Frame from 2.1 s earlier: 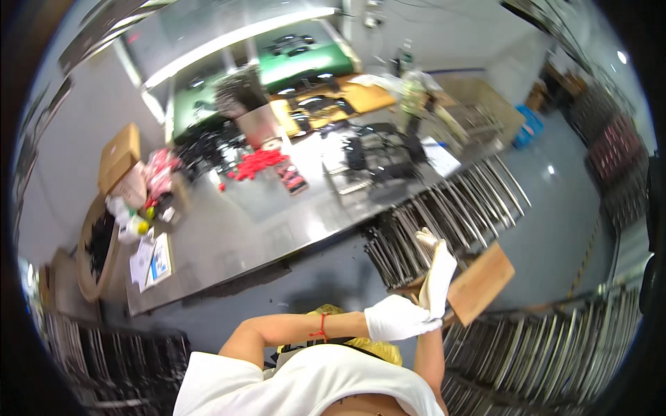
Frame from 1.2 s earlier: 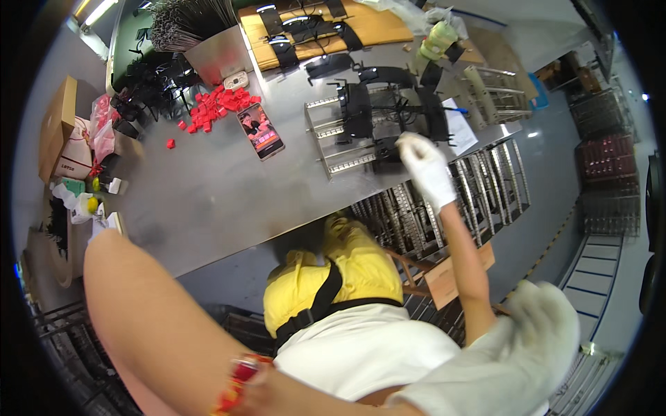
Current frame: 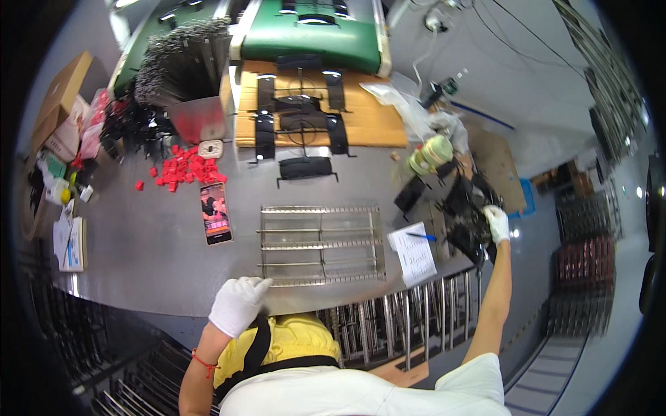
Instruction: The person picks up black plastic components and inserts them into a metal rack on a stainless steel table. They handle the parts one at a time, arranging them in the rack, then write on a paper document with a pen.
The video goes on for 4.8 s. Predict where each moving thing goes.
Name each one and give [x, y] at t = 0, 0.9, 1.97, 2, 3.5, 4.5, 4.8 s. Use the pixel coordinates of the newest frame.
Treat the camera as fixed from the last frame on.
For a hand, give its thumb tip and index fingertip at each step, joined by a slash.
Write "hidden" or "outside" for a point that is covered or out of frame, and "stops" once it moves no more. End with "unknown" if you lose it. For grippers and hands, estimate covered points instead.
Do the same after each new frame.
black plastic cross frame with ring: [301, 92] [304, 92] [149, 225] [149, 227] [116, 247] [155, 292] [95, 273]
curved black plastic visor: hidden [335, 86] [290, 241] [286, 241] [263, 246] stops
curved black plastic visor: hidden hidden hidden hidden [293, 200] [274, 237] [270, 246]
curved black plastic visor: hidden hidden hidden hidden hidden [248, 212] [284, 240]
left hand: [262, 293]/[268, 285] [188, 194]/[179, 180] [125, 230]/[135, 184] [122, 234]/[132, 189] [94, 239]/[134, 210] [147, 271]/[166, 246] [87, 257]/[111, 233]
right hand: [484, 210]/[484, 211] [330, 106]/[350, 80] [292, 241]/[291, 218] [289, 241]/[285, 222] [290, 212]/[287, 184] [263, 229]/[249, 205] [286, 245]/[292, 229]

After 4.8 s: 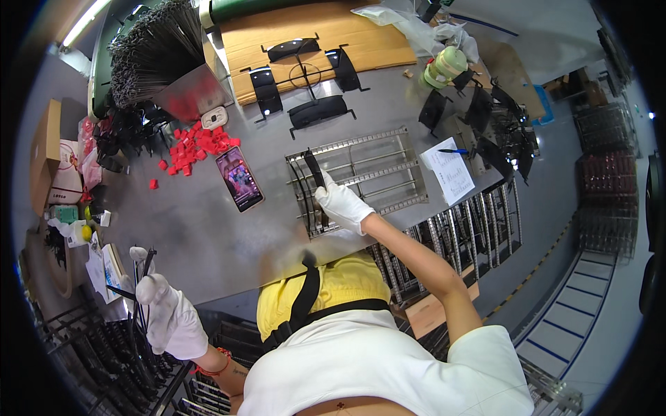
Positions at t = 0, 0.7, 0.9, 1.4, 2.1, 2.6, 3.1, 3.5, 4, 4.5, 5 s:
black plastic cross frame with ring: [138, 294] [249, 233] [184, 262] [188, 229] hidden hidden hidden hidden hidden hidden hidden
black plastic cross frame with ring: [305, 75] [305, 75] [305, 75] [305, 75] [305, 75] [312, 67] [213, 164] [185, 204] [194, 224] [208, 234] [268, 245]
curved black plastic visor: hidden [258, 187] [330, 175] [318, 189] hidden hidden hidden hidden hidden hidden hidden
curved black plastic visor: hidden hidden hidden hidden [344, 67] [348, 57] [341, 154] [327, 182] hidden hidden hidden
curved black plastic visor: hidden hidden hidden hidden hidden hidden [219, 97] [206, 138] [332, 133] [333, 179] hidden
curved black plastic visor: hidden hidden hidden hidden hidden hidden [121, 181] [113, 213] [207, 178] [198, 182] [284, 156]
curved black plastic visor: hidden hidden hidden hidden hidden hidden [220, 268] [190, 306] [146, 297] [147, 280] [184, 232]
left hand: [124, 286]/[138, 250] [262, 247]/[269, 246] [171, 255]/[167, 223] [171, 238]/[163, 237] [344, 201]/[333, 165] [284, 200]/[260, 172] [190, 169]/[203, 126] [150, 219]/[168, 160] [229, 229]/[229, 183] [182, 215]/[236, 196] [247, 206]/[305, 216]
right hand: [320, 190]/[322, 172] [294, 216]/[260, 191] [331, 184]/[337, 159] [314, 189]/[325, 174] [445, 39]/[426, 41] [345, 71]/[348, 56] [337, 172]/[341, 138] [324, 193]/[334, 167] [341, 167]/[329, 139] [343, 207]/[348, 208] [311, 198]/[307, 144]

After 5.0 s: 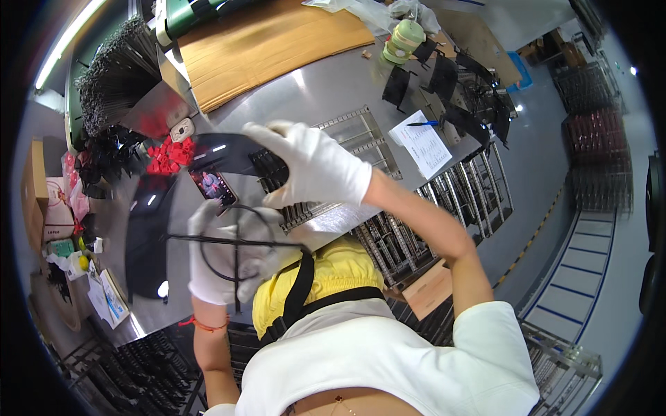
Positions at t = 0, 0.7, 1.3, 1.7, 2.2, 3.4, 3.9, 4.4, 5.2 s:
black plastic cross frame with ring: [237, 242] [132, 242] [159, 215] [181, 200] hidden hidden hidden hidden hidden
black plastic cross frame with ring: hidden hidden hidden hidden hidden [286, 144] [186, 179] [252, 175] [202, 216]
curved black plastic visor: [237, 154] [299, 178] hidden hidden hidden hidden hidden hidden hidden
curved black plastic visor: [149, 237] [142, 339] [316, 152] [306, 170] hidden hidden hidden hidden hidden
curved black plastic visor: hidden hidden hidden hidden hidden [307, 109] [310, 157] hidden hidden
curved black plastic visor: hidden hidden hidden hidden hidden hidden [197, 121] [263, 114] [315, 158]
curved black plastic visor: hidden hidden hidden hidden hidden hidden [110, 189] [170, 148] [189, 157]
curved black plastic visor: hidden hidden hidden hidden hidden hidden [193, 273] [192, 262] [129, 261]
left hand: [206, 206]/[259, 207] [104, 250]/[114, 208] [180, 204]/[139, 193] [186, 217]/[169, 203] [312, 184]/[296, 132] [317, 141]/[265, 98] [165, 193]/[166, 145] [219, 160]/[259, 141] [166, 198]/[221, 173]
right hand: [271, 190]/[257, 137] [299, 179]/[310, 172] [318, 170]/[316, 150] [297, 174]/[304, 148] [485, 70]/[474, 74] [312, 144]/[309, 110] [314, 176]/[316, 170] [290, 142]/[267, 122] [328, 176]/[331, 174]

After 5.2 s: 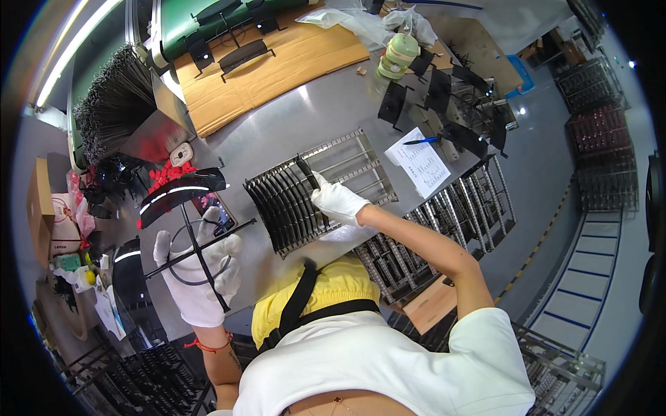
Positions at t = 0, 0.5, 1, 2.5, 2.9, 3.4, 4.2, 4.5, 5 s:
black plastic cross frame with ring: [198, 250] [260, 247] [155, 264] hidden hidden hidden hidden hidden hidden
black plastic cross frame with ring: [466, 109] [466, 109] [466, 109] [466, 109] [464, 110] [431, 78] [205, 196] [257, 192] [192, 237]
curved black plastic visor: [182, 193] [244, 176] [316, 178] hidden hidden hidden hidden hidden hidden
curved black plastic visor: [133, 291] [176, 263] [125, 324] hidden hidden hidden hidden hidden hidden
curved black plastic visor: hidden hidden hidden hidden [493, 117] [478, 85] [325, 175] hidden hidden
curved black plastic visor: hidden hidden hidden hidden hidden hidden [226, 135] [302, 129] [328, 170]
curved black plastic visor: hidden hidden hidden hidden hidden hidden [136, 198] [207, 151] [198, 186]
curved black plastic visor: hidden hidden hidden hidden hidden hidden [210, 285] [213, 275] [149, 309]
left hand: [163, 233]/[213, 208] [229, 230]/[274, 219] [137, 253]/[162, 214] [316, 214]/[272, 161] [292, 210]/[252, 166] [292, 178]/[267, 135] [176, 199]/[194, 154] [222, 175]/[275, 156] [162, 219]/[222, 199]
right hand: [323, 200]/[327, 197] [282, 190]/[258, 165] [327, 201]/[330, 197] [423, 113]/[412, 115] [486, 128]/[502, 121] [476, 98]/[485, 81] [324, 195]/[330, 169] [316, 165]/[314, 122] [339, 194]/[339, 185]

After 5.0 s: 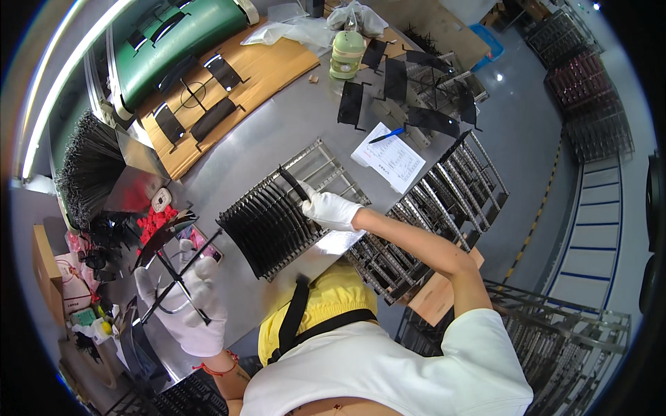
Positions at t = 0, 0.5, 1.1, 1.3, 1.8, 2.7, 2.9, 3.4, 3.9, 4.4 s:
black plastic cross frame with ring: [178, 279] [234, 272] [136, 269] [153, 266] [182, 238] hidden hidden hidden hidden hidden
black plastic cross frame with ring: [194, 95] [194, 95] [194, 95] [194, 95] [194, 95] [194, 95] [195, 100] [179, 148] [187, 211] [202, 233]
curved black plastic visor: [164, 237] [229, 200] [303, 192] hidden hidden hidden hidden hidden hidden hidden
curved black plastic visor: [146, 348] [157, 289] [160, 359] [229, 235] [305, 180] hidden hidden hidden hidden hidden
curved black plastic visor: hidden hidden hidden hidden hidden [228, 80] [228, 80] [218, 120] [327, 173] hidden
curved black plastic visor: hidden hidden hidden hidden hidden hidden hidden hidden [192, 149] [216, 178]
curved black plastic visor: hidden hidden hidden hidden hidden hidden hidden hidden [117, 225] [137, 239]
curved black plastic visor: hidden hidden hidden hidden hidden hidden hidden hidden [206, 299] [205, 320]
left hand: [142, 271]/[186, 245] [205, 251]/[240, 239] [118, 283]/[124, 242] [161, 235]/[126, 240] [181, 242]/[165, 249] [229, 235]/[175, 215] [202, 265]/[159, 262] [171, 232]/[155, 218] [164, 228]/[167, 177] [179, 240]/[191, 193]
right hand: [311, 209]/[310, 200] [265, 228]/[229, 186] [309, 209]/[309, 195] [281, 218]/[275, 172] [317, 202]/[311, 176] [294, 36]/[292, 38] [232, 91]/[245, 65] [224, 139]/[223, 115] [335, 185]/[331, 167] [299, 202]/[303, 160]

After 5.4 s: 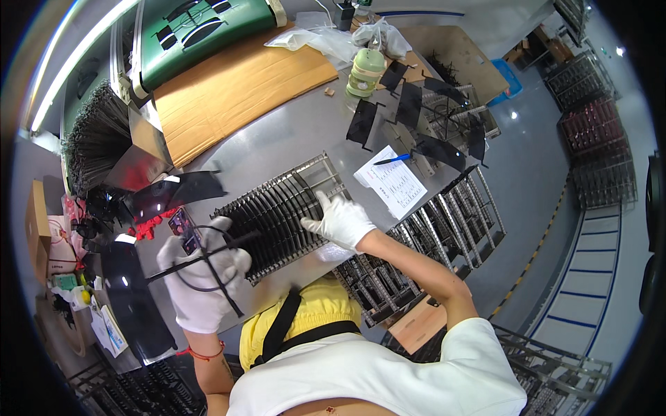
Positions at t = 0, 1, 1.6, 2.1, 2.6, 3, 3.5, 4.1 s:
black plastic cross frame with ring: [205, 256] [124, 243] [273, 219] [179, 227] hidden hidden hidden hidden
black plastic cross frame with ring: [444, 119] [444, 119] [444, 119] [444, 119] [444, 119] [444, 120] [321, 139] [192, 208]
curved black plastic visor: [175, 192] [316, 186] hidden hidden hidden hidden hidden hidden
curved black plastic visor: [133, 300] [164, 333] [273, 174] [322, 182] hidden hidden hidden hidden
curved black plastic visor: hidden hidden hidden hidden hidden [478, 129] [397, 121] [329, 180]
left hand: [174, 241]/[223, 221] [111, 257]/[119, 203] [282, 218]/[254, 205] [198, 218]/[164, 223] [317, 215]/[295, 171] [329, 227]/[324, 200] [317, 173]/[281, 121] [166, 220]/[183, 170]
right hand: [310, 221]/[319, 186] [323, 202]/[328, 193] [299, 208]/[282, 179] [331, 206]/[333, 198] [448, 103]/[435, 108] [467, 132]/[492, 128] [391, 142]/[398, 112] [339, 202]/[341, 197]

